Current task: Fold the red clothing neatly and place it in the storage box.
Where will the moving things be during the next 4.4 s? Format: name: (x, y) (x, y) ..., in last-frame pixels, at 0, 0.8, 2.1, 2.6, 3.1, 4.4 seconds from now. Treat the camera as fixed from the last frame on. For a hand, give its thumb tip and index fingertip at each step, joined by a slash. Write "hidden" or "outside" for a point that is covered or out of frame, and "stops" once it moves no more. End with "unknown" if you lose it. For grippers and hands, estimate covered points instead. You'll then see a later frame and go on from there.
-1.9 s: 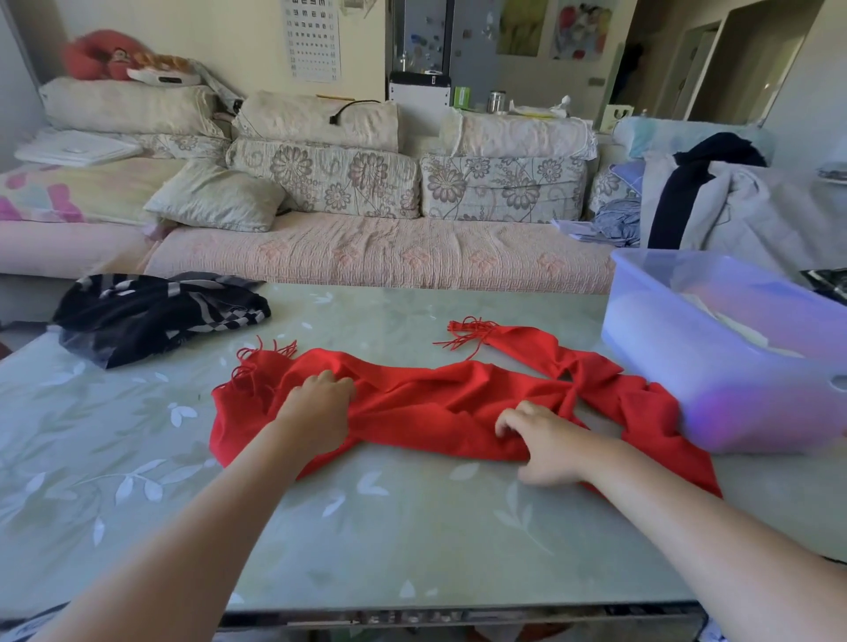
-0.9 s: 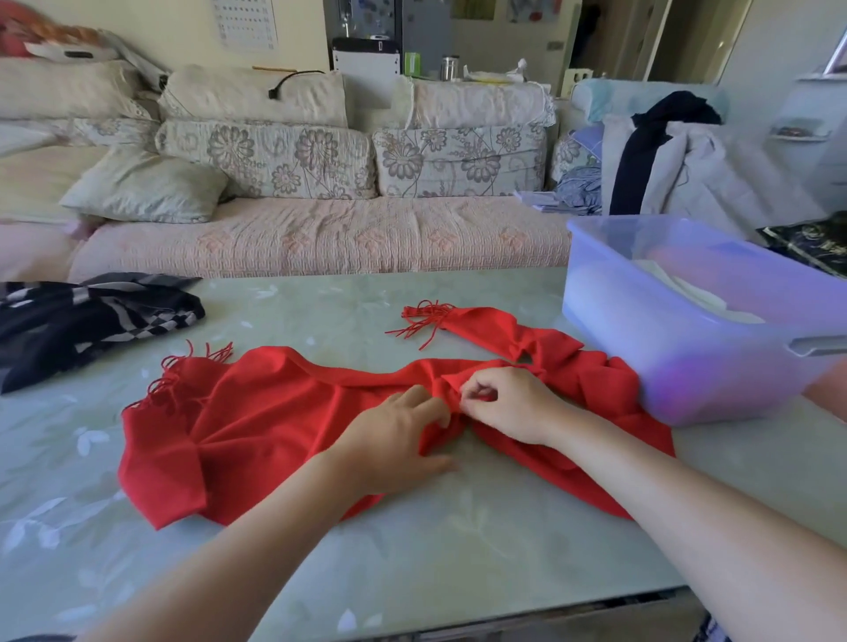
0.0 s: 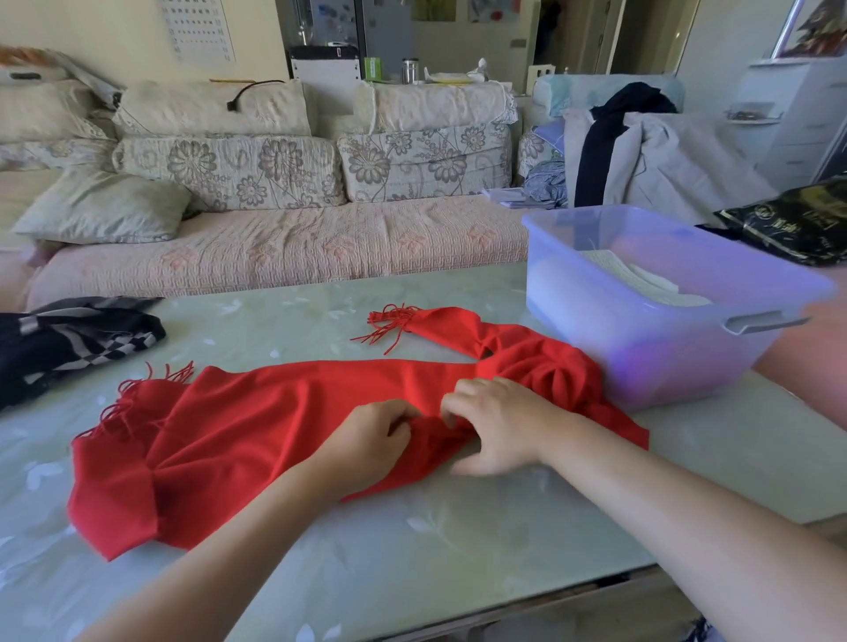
red fringed scarf: (397, 387) (361, 395) (359, 380) (387, 384) (384, 400) (387, 386)
left hand: (399, 429)/(427, 421) (457, 410)/(458, 377) (435, 355)/(446, 360) (512, 403)/(525, 408) (498, 442)/(475, 381) (189, 422)/(193, 392)
right hand: (459, 462)/(456, 429) (564, 385)/(538, 371) (475, 365)/(463, 337) (523, 352)/(520, 360) (488, 381)/(463, 373) (259, 416)/(251, 388)

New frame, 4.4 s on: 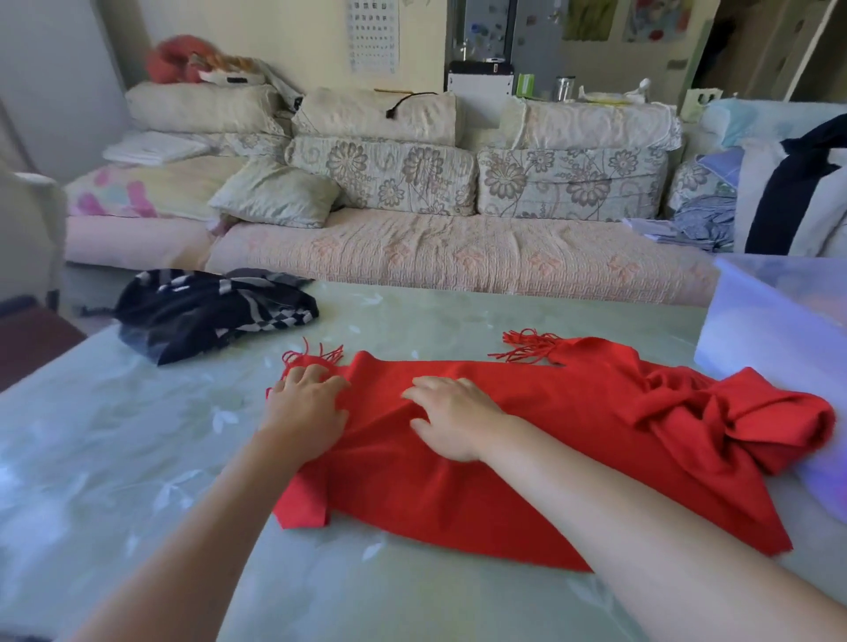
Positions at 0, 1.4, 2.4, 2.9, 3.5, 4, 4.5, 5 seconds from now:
red fringed scarf: (543, 417) (415, 409) (287, 436) (456, 439) (523, 442) (532, 435) (544, 450) (530, 449)
left hand: (347, 405)/(351, 376) (174, 451)/(175, 432) (126, 403)/(131, 402) (349, 358)/(356, 353) (475, 436)/(491, 425) (465, 549)/(470, 467) (438, 520)/(447, 451) (417, 435)/(420, 422)
right hand: (411, 416)/(403, 386) (234, 441)/(247, 399) (214, 342)/(213, 337) (416, 308)/(407, 310) (552, 423)/(532, 382) (537, 475)/(558, 489) (607, 492)/(596, 488) (569, 400)/(568, 395)

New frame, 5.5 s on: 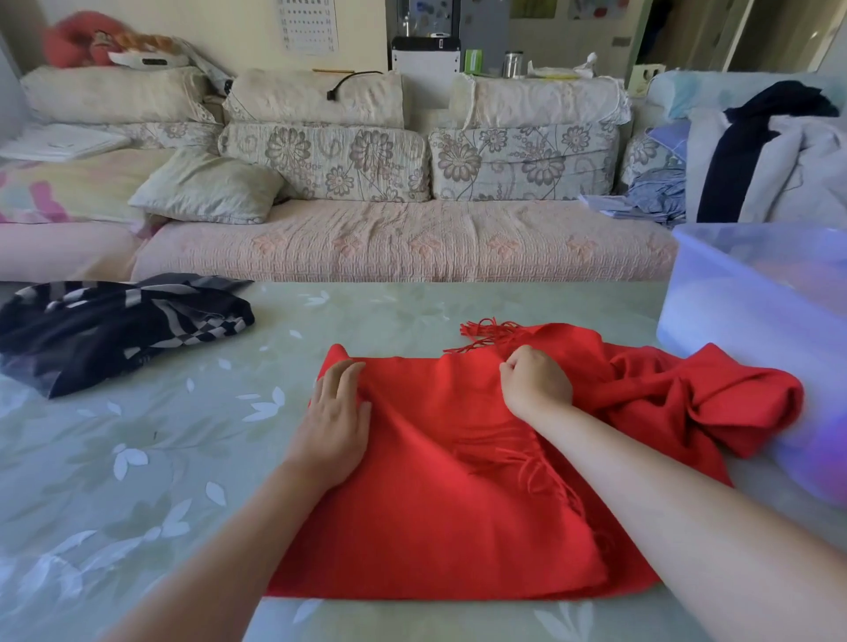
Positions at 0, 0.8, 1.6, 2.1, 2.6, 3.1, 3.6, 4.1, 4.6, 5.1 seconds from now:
red fringed scarf: (496, 450) (489, 457) (512, 466) (481, 446) (393, 436) (358, 438) (351, 448) (362, 432) (365, 422) (399, 424)
left hand: (364, 402)/(360, 367) (409, 433)/(415, 392) (423, 518)/(416, 522) (373, 518)/(363, 434) (151, 519)/(166, 436) (190, 519)/(191, 453) (275, 457)/(287, 425) (505, 467)/(508, 444) (473, 416)/(490, 408) (542, 438)/(565, 431)
right hand: (507, 361)/(512, 367) (503, 413)/(495, 375) (605, 534)/(616, 535) (461, 500)/(472, 441) (266, 506)/(304, 439) (263, 482)/(281, 429) (346, 458)/(344, 423) (601, 457)/(590, 410) (601, 334)/(603, 295) (625, 397)/(619, 387)

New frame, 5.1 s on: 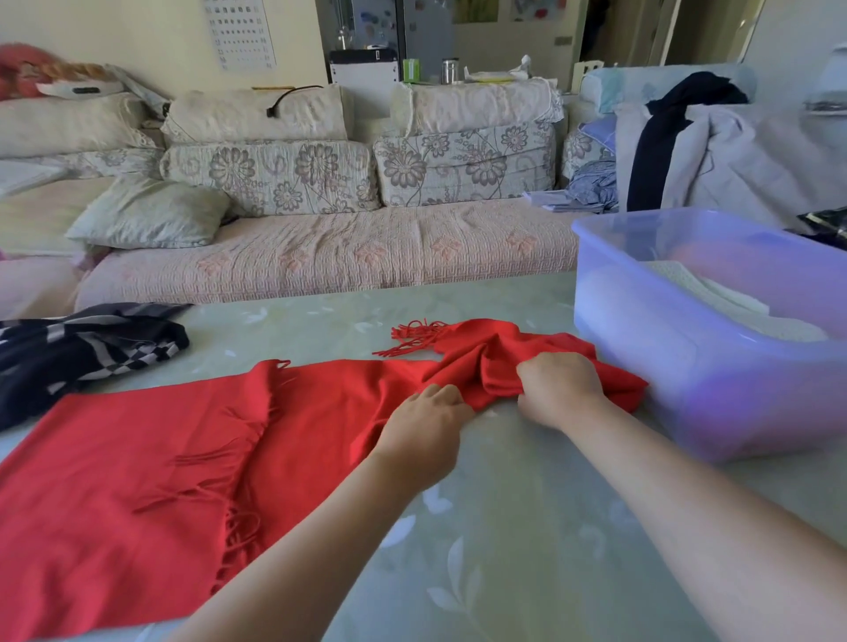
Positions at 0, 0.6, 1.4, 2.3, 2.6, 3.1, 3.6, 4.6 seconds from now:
red fringed scarf: (318, 430) (327, 408) (335, 416) (343, 419) (394, 453) (394, 458) (425, 427) (347, 453)
left hand: (449, 429)/(472, 420) (444, 373)/(456, 373) (477, 378)/(473, 400) (439, 390)/(453, 375) (423, 392)/(439, 373) (434, 390)/(440, 390) (439, 353)/(444, 334) (517, 489)/(514, 479)
right hand: (530, 383)/(527, 374) (537, 379)/(510, 347) (542, 337)/(540, 357) (499, 379)/(480, 367) (507, 389)/(501, 394) (513, 392)/(508, 392) (550, 334)/(544, 329) (568, 471)/(556, 473)

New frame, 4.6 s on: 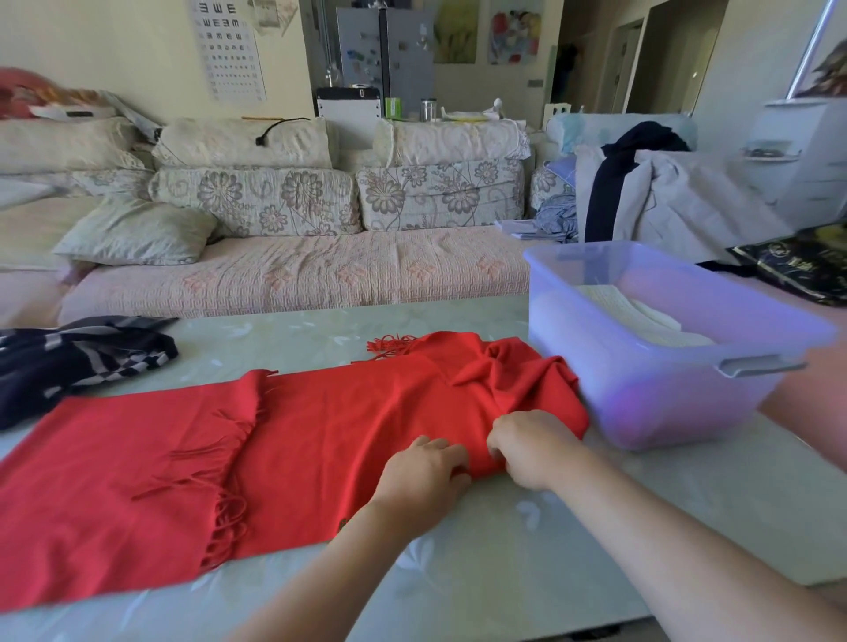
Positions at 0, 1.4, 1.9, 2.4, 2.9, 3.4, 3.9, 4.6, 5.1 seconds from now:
red fringed scarf: (324, 443) (325, 447) (355, 463) (355, 463) (117, 516) (214, 471) (359, 451) (396, 442) (394, 444)
left hand: (467, 471)/(466, 464) (421, 433)/(417, 407) (329, 457)/(329, 425) (76, 475)/(86, 453) outside (44, 463)/(29, 474) (286, 396)/(268, 413) (339, 478)/(347, 439) (317, 493)/(322, 449)
right hand: (511, 457)/(501, 459) (431, 431)/(429, 401) (358, 443)/(362, 412) (119, 448)/(121, 424) (68, 419)/(34, 428) (176, 374)/(162, 379) (363, 346)/(351, 352) (426, 425)/(440, 408) (436, 451)/(424, 433)

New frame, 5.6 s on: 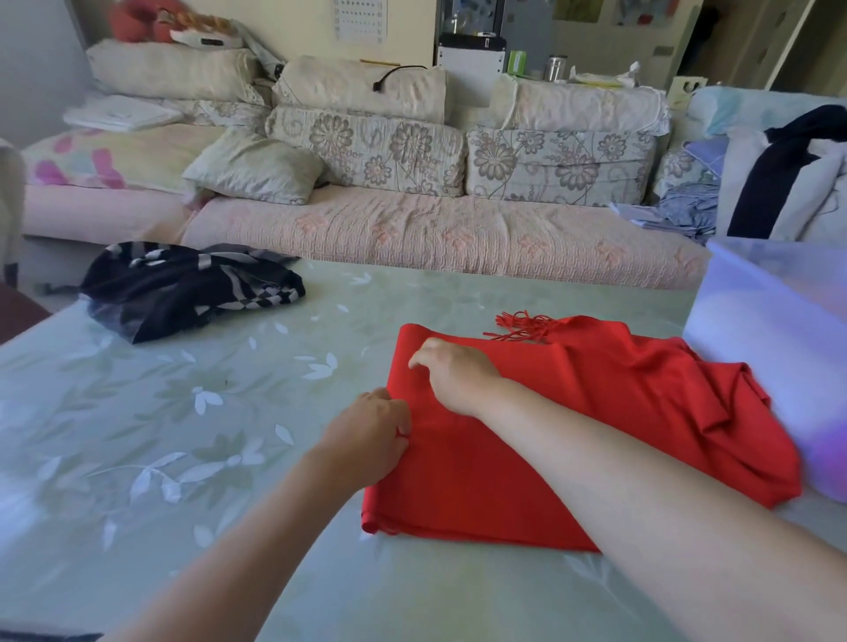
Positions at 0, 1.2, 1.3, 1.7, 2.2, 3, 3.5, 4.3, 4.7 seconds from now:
red fringed scarf: (556, 404) (360, 426) (334, 415) (317, 429) (361, 421) (414, 387) (448, 377) (442, 369) (467, 364)
left hand: (402, 437)/(408, 428) (213, 391)/(231, 391) (171, 391)/(185, 387) (223, 391)/(210, 363) (342, 375)/(334, 342) (537, 400)/(548, 391) (566, 369)/(579, 363) (580, 382)/(574, 379) (579, 314)/(576, 297)
right hand: (440, 370)/(412, 365) (285, 322)/(276, 318) (245, 333)/(238, 308) (242, 350)/(256, 329) (355, 371)/(349, 352) (666, 387)/(637, 350) (678, 346)/(676, 351) (650, 388)/(646, 391) (636, 336)/(639, 304)

